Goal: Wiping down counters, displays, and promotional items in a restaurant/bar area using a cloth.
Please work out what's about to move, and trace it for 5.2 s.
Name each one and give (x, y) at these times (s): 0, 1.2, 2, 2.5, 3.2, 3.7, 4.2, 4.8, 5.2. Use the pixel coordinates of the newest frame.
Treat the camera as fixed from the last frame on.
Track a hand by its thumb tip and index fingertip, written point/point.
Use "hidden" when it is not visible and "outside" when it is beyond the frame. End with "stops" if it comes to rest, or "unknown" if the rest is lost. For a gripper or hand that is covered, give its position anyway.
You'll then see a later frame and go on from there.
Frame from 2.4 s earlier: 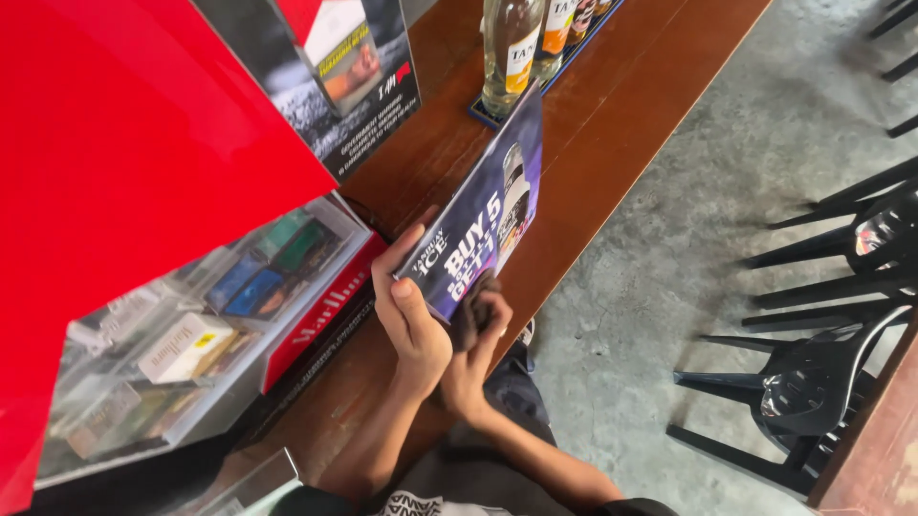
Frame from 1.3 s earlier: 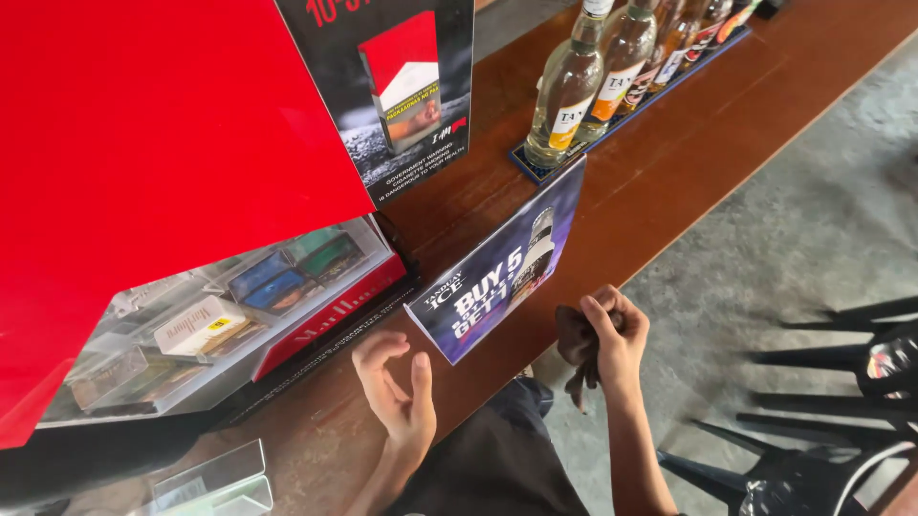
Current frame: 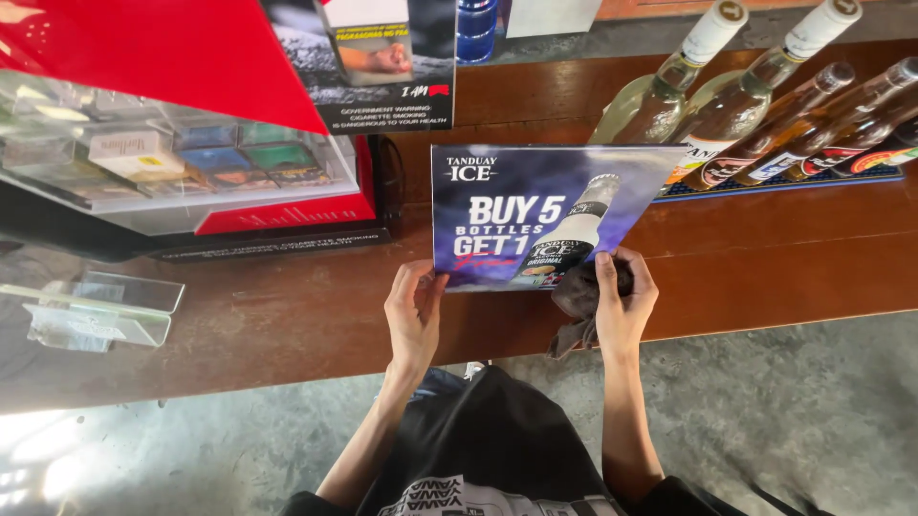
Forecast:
brown cleaning cloth: (579, 301) (567, 278) (538, 318) (688, 347) (874, 257) outside outside outside outside
purple Tanduay Ice promo sign: (538, 215) (503, 206) (487, 206) (487, 206) hidden hidden hidden hidden hidden
left hand: (442, 279)/(438, 266) (429, 263)/(415, 252) (521, 312)/(533, 296) (695, 339)/(697, 314) (834, 322)/(863, 276) outside unknown
right hand: (604, 254)/(602, 253) (579, 234)/(580, 233) (559, 300)/(569, 279) (712, 334)/(718, 335) (863, 330)/(897, 300) outside outside outside outside

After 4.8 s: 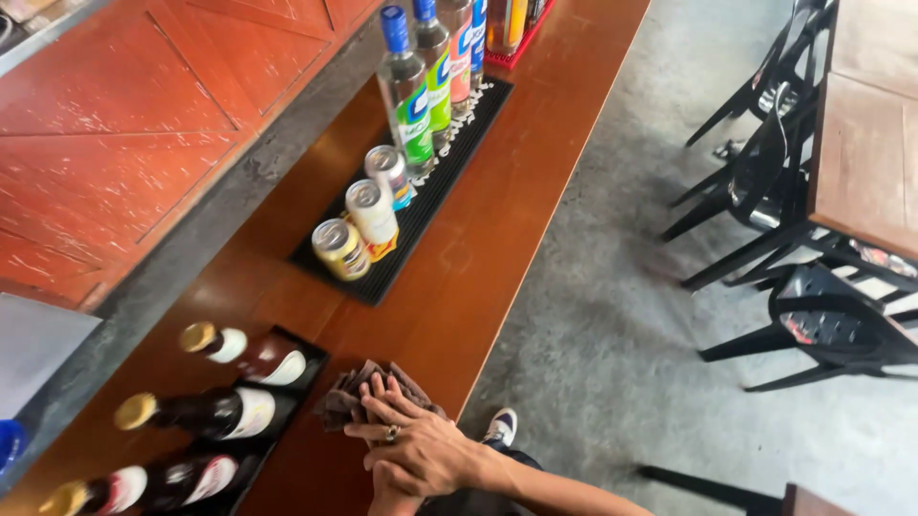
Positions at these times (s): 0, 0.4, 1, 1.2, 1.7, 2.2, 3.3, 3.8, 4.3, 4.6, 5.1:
brown cleaning cloth: (373, 396) (445, 243) (502, 93) (517, 52) outside outside outside outside outside outside outside
right hand: (389, 476)/(372, 470) (459, 299)/(443, 301) (526, 116)/(512, 130) (543, 74)/(530, 88) outside outside outside outside outside outside outside

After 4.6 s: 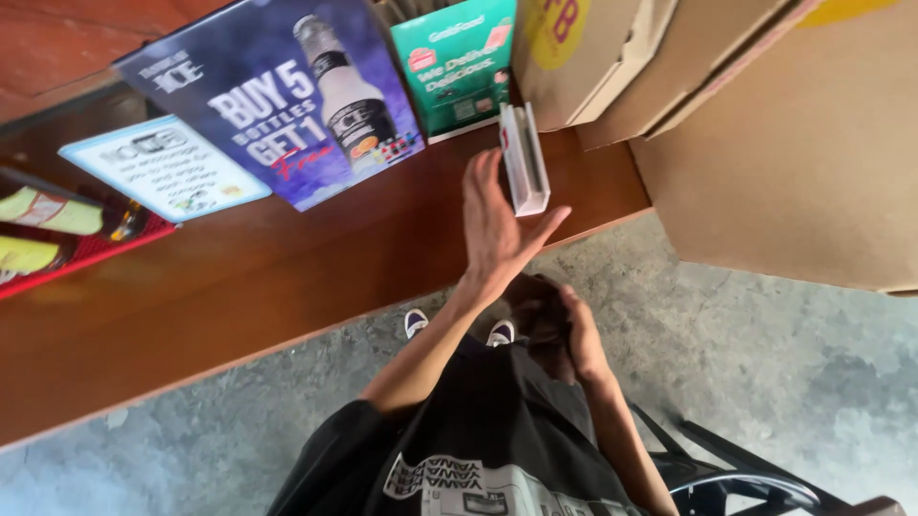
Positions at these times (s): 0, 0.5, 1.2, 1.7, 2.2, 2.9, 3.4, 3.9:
brown cleaning cloth: (541, 318) (544, 253) (499, 193) (489, 197) (476, 225) (478, 229) (459, 252) (464, 267)
white Marlboro napkin holder: (524, 158) (490, 163) (464, 177) (472, 179) (473, 176) (473, 178) (468, 174) (478, 160)
left hand: (555, 205)/(488, 151) (482, 212)/(462, 175) (437, 215)/(426, 190) (441, 216)/(433, 190) (439, 216)/(430, 189) (442, 216)/(430, 188) (427, 217)/(411, 189) (429, 223)/(407, 187)
right hand: (558, 292)/(530, 289) (555, 247)/(553, 232) (497, 175)/(511, 167) (493, 180)/(498, 166) (477, 202)/(483, 194) (488, 201)/(492, 193) (471, 222)/(473, 210) (467, 254)/(470, 251)

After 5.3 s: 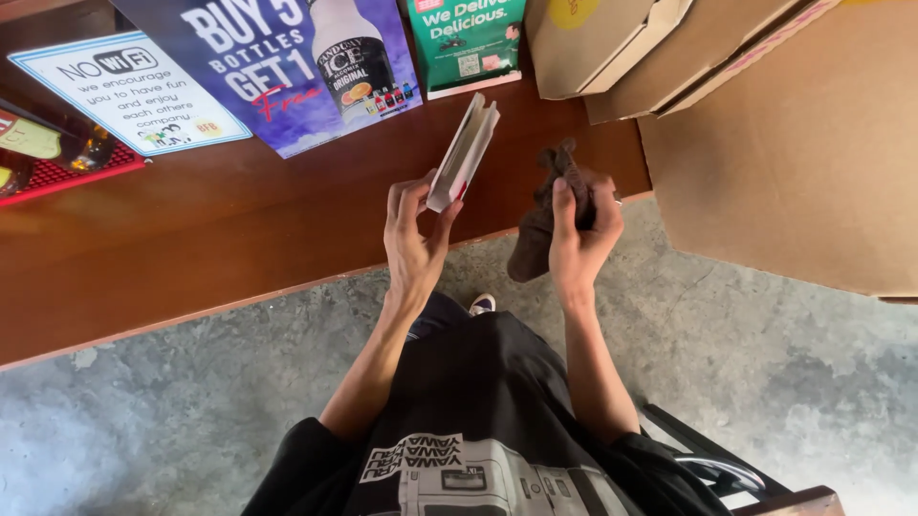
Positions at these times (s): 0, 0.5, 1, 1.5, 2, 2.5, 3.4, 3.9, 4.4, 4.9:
brown cleaning cloth: (548, 212) (522, 220) (545, 227) (494, 183) (502, 184) (506, 172) (522, 183) (540, 196) (494, 247) (535, 255)
white Marlboro napkin holder: (463, 152) (486, 165) (501, 171) (480, 135) (487, 136) (485, 139) (494, 112) (510, 142) (496, 117) (489, 109)
left hand: (456, 200)/(435, 183) (480, 215)/(449, 166) (486, 168)/(502, 140) (451, 154)/(465, 129) (451, 157)/(467, 130) (452, 160)/(464, 133) (444, 133)/(447, 96) (452, 150)/(461, 113) (453, 119)/(458, 92) (461, 111)/(469, 83)
right hand: (564, 182)/(568, 186) (544, 195)/(544, 180) (564, 212)/(570, 198) (520, 153)/(531, 127) (515, 145)/(528, 138) (522, 132)/(532, 122) (537, 152)/(544, 144) (574, 169)/(581, 160) (528, 219)/(512, 201) (597, 230)/(531, 210)

